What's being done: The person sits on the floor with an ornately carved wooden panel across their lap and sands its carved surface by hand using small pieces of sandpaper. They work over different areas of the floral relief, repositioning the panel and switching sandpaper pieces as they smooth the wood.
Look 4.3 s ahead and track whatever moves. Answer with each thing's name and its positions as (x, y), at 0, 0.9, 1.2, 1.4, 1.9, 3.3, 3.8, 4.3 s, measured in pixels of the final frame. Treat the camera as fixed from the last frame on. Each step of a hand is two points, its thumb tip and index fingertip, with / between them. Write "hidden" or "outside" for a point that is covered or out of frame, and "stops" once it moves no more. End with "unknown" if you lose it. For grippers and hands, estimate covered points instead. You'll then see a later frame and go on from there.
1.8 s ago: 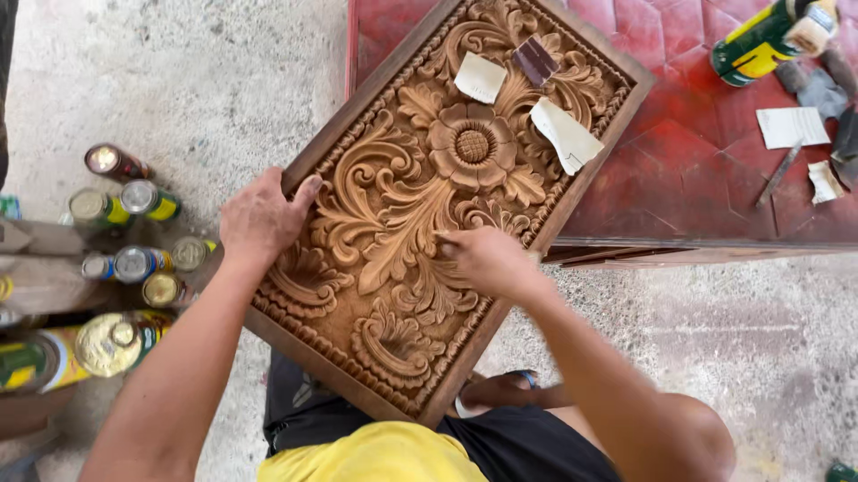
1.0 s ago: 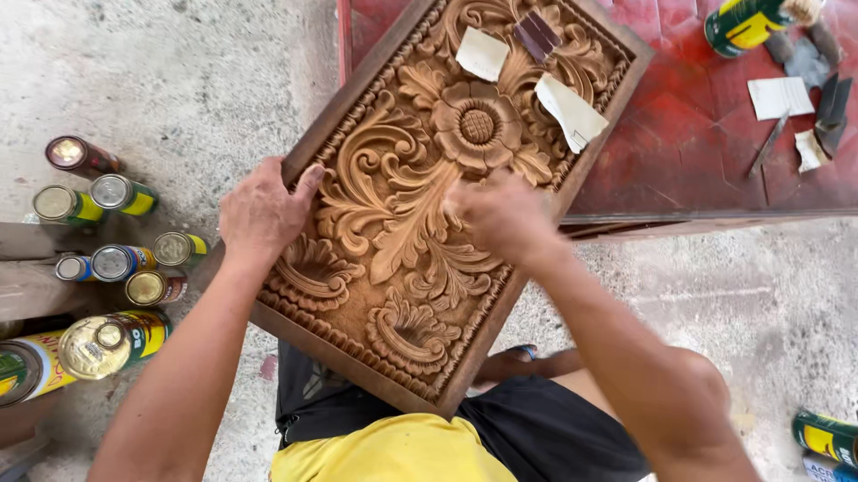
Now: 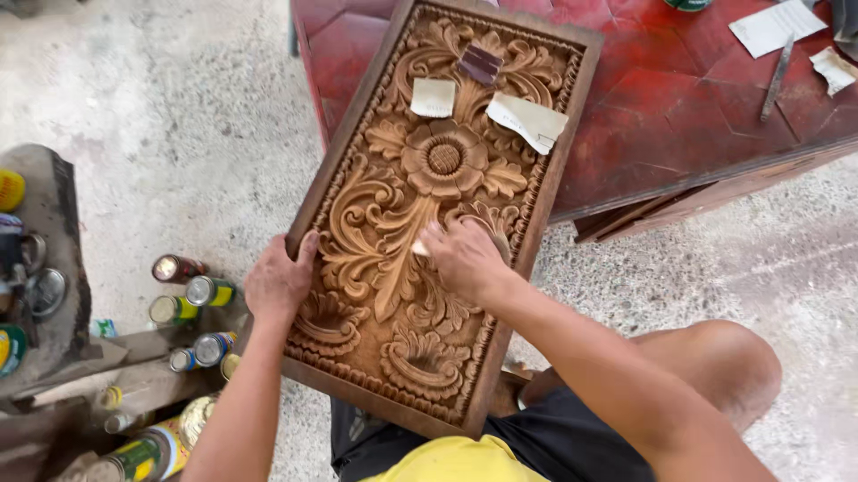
large folded maroon sandpaper: (449, 241) (467, 364) (434, 339) (397, 229) (371, 240) (370, 226) (356, 203) (382, 266)
left hand: (317, 228)/(288, 234) (428, 315)/(430, 309) (420, 297)/(429, 288) (406, 239)/(404, 229) (418, 238)/(409, 243) (411, 242)/(407, 237) (422, 229)/(418, 225) (424, 241)/(418, 239)
right hand: (454, 231)/(428, 222) (454, 324)/(444, 342) (449, 329)/(444, 330) (490, 225)/(497, 226) (486, 208)/(502, 180) stops

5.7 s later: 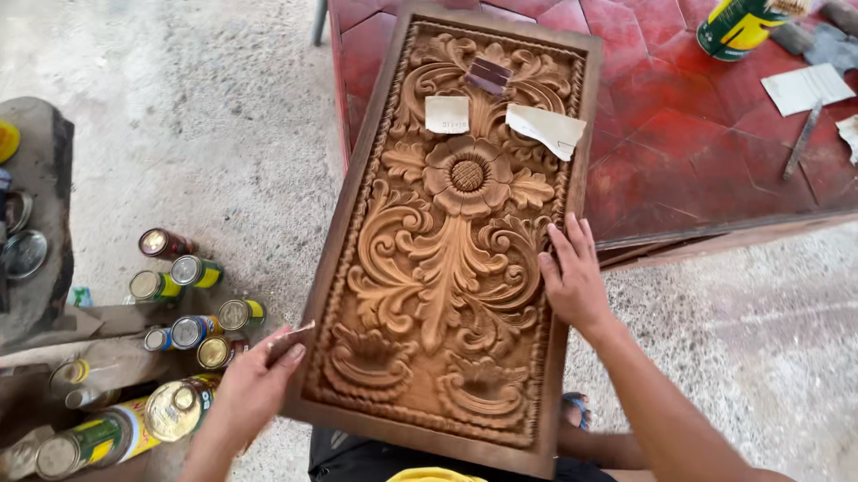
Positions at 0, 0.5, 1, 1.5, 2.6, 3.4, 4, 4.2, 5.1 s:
large folded maroon sandpaper: (288, 341) (433, 246) (421, 271) (374, 246) (404, 279) (427, 248) (431, 256) (432, 253) (512, 278)
left hand: (299, 337)/(299, 320) (432, 248)/(425, 247) (429, 239)/(423, 238) (396, 247)/(390, 243) (429, 244)/(418, 249) (443, 234)/(437, 239) (443, 238)/(434, 240) (439, 233)/(434, 238) (399, 190)/(348, 141)
right hand: (536, 251)/(548, 220) (515, 234)/(538, 207) (508, 234)/(530, 207) (509, 232)/(531, 205) (512, 232)/(534, 205) (515, 232)/(537, 205) (513, 234)/(535, 206) (514, 231)/(538, 204) (499, 291)/(502, 271)

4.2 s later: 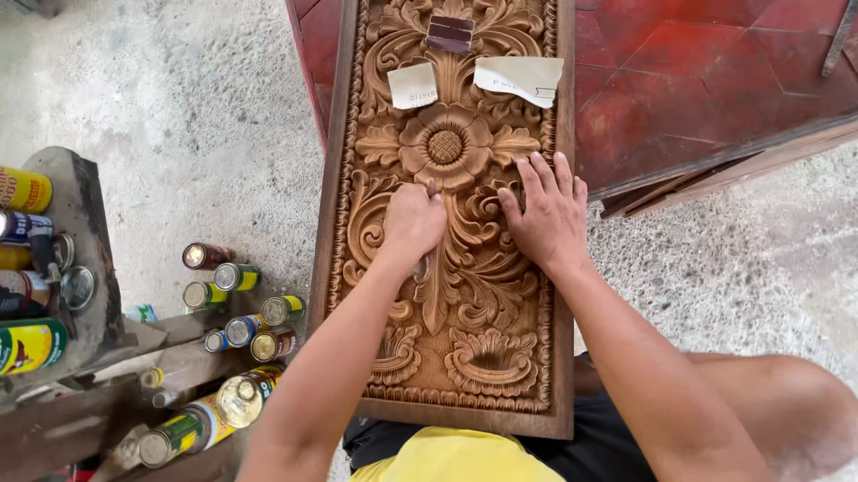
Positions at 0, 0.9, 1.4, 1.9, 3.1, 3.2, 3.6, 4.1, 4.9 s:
large folded maroon sandpaper: (426, 228) (506, 241) (500, 239) (508, 212) (483, 209) (475, 208) (479, 219) (484, 190) (492, 204)
left hand: (429, 205)/(427, 211) (381, 169)/(321, 130) (385, 175)/(335, 141) (383, 175)/(335, 139) stops
right hand: (505, 190)/(528, 156) (493, 256)/(496, 235) (483, 239)/(478, 222) (486, 233)/(482, 226) (471, 215)/(475, 225) (472, 220)/(477, 227) (470, 213)/(466, 217) (497, 217)/(481, 214) (475, 216)/(472, 214)

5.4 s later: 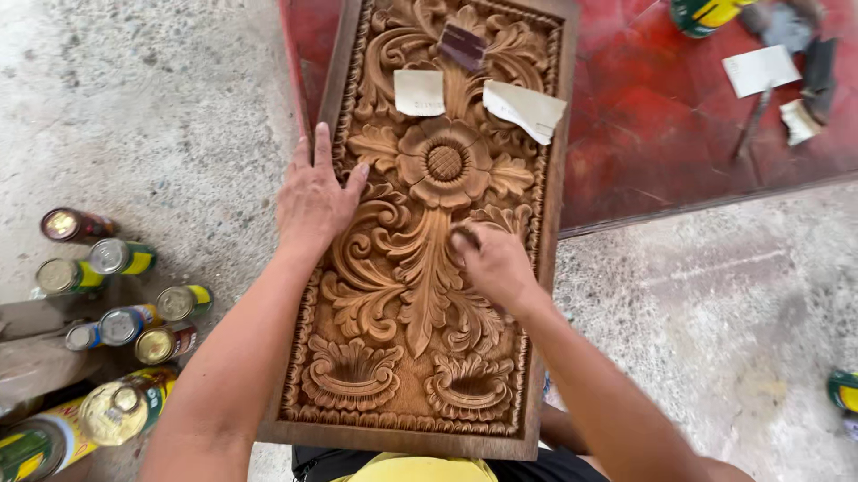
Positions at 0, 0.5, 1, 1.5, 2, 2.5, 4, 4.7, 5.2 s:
large folded maroon sandpaper: (465, 238) (452, 249) (417, 356) (372, 237) (354, 243) (358, 243) (357, 250) (372, 247) (393, 222)
left hand: (365, 165)/(313, 119) (366, 155)/(326, 120) (402, 319)/(403, 305) (384, 251)/(376, 227) (386, 232)/(378, 229) (387, 231)/(380, 225) (390, 237)/(379, 235) (422, 231)/(412, 232) (402, 222)/(390, 223)
right hand: (460, 235)/(458, 247) (466, 257)/(459, 243) (438, 329)/(421, 327) (465, 209)/(468, 178) (456, 213)/(471, 168) (459, 213)/(475, 170) (465, 211)/(482, 166) (467, 216)/(484, 173) (465, 215)/(483, 174)

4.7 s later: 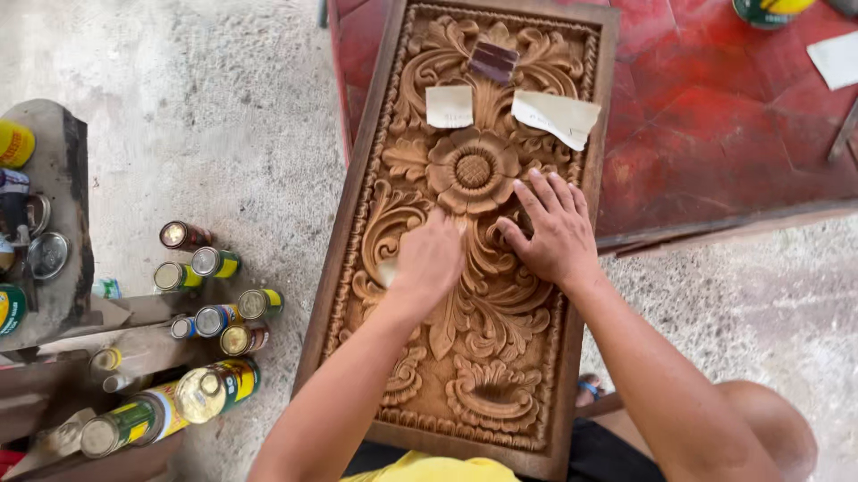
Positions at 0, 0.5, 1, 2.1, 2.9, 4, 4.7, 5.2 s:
large folded maroon sandpaper: (409, 254) (429, 231) (425, 225) (429, 231) (429, 218) (496, 278) (500, 214) (593, 300)
left hand: (458, 240)/(449, 241) (437, 230)/(427, 232) (425, 233)/(416, 231) (436, 228)/(427, 228) (436, 239)/(427, 240) (411, 199)/(362, 155) (390, 168)/(358, 141) (249, 333)/(261, 342)
right hand: (502, 224)/(520, 182) (499, 223)/(518, 182) (497, 221)/(516, 180) (500, 221)/(520, 182) (495, 222)/(511, 189) (505, 293)/(504, 256) (491, 239)/(498, 242) (571, 305)/(571, 290)

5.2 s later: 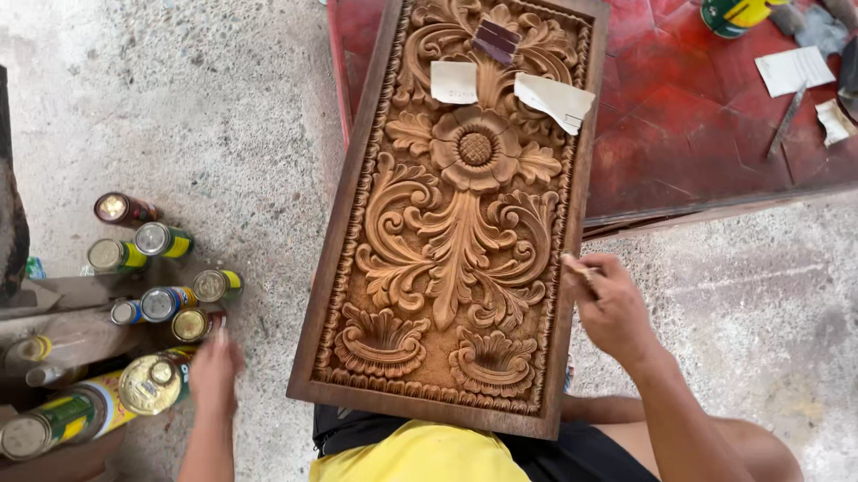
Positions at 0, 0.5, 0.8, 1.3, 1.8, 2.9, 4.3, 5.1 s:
carved wooden panel: (466, 198) (466, 198) (466, 198) (466, 198) (455, 192) stops
large folded maroon sandpaper: (581, 274) (481, 257) (467, 270) (388, 380) (403, 242) (323, 182) (369, 265) (415, 228)
left hand: (227, 310)/(239, 319) (237, 374)/(246, 363) (248, 344)/(247, 332) (388, 352)/(399, 334) (425, 255)/(421, 244) (371, 213)/(374, 210) (413, 252)/(417, 240) (437, 233)/(439, 214)
right hand: (562, 279)/(559, 265) (449, 261)/(451, 253) (430, 281)/(421, 275) (411, 362)/(401, 353) (519, 222)/(541, 190) (518, 232)/(538, 200) stops

